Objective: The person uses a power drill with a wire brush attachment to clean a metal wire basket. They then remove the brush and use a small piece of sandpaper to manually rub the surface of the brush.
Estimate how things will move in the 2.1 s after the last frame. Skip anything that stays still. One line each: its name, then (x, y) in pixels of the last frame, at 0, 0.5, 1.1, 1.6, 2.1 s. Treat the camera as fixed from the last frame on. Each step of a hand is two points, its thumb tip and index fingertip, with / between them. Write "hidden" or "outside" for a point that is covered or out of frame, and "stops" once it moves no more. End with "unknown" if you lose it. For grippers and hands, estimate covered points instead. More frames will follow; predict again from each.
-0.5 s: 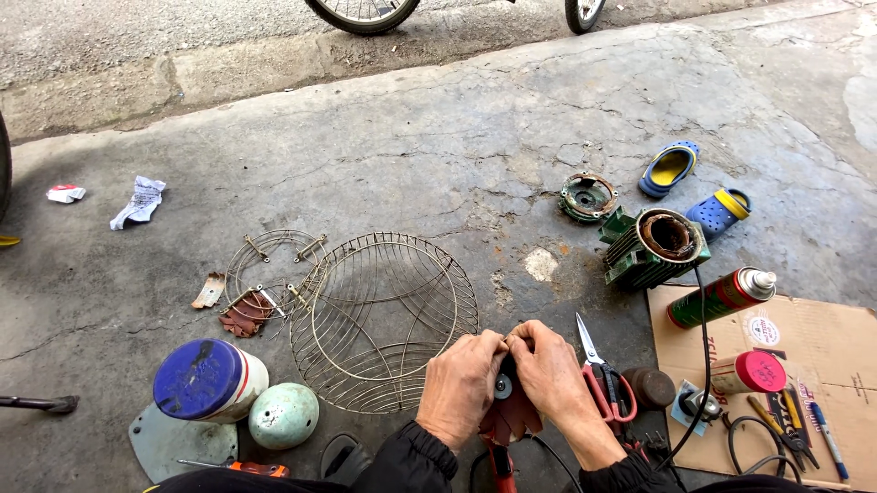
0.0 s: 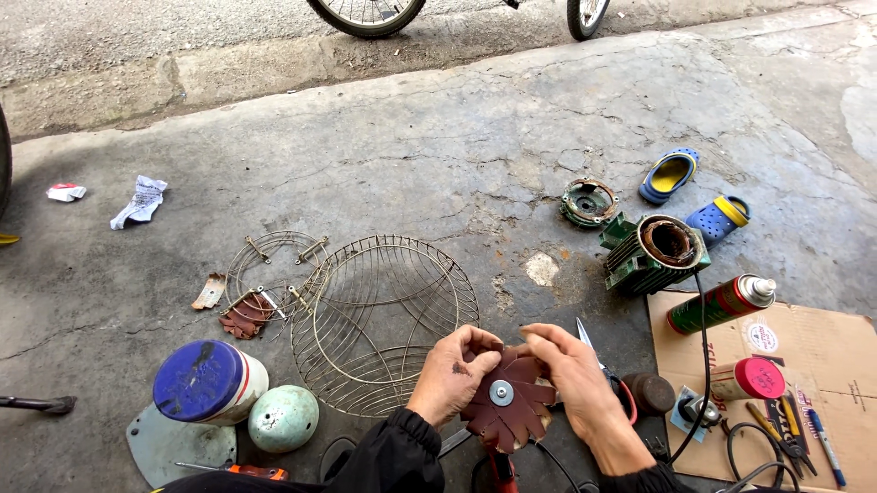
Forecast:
left hand: (498, 354)/(499, 348) (491, 355)/(477, 329) (505, 358)/(514, 343) (501, 356)/(496, 350) (499, 356)/(495, 348)
right hand: (530, 342)/(518, 338) (522, 354)/(509, 348) (550, 340)/(529, 314) (532, 336)/(512, 339) (513, 343)/(506, 347)

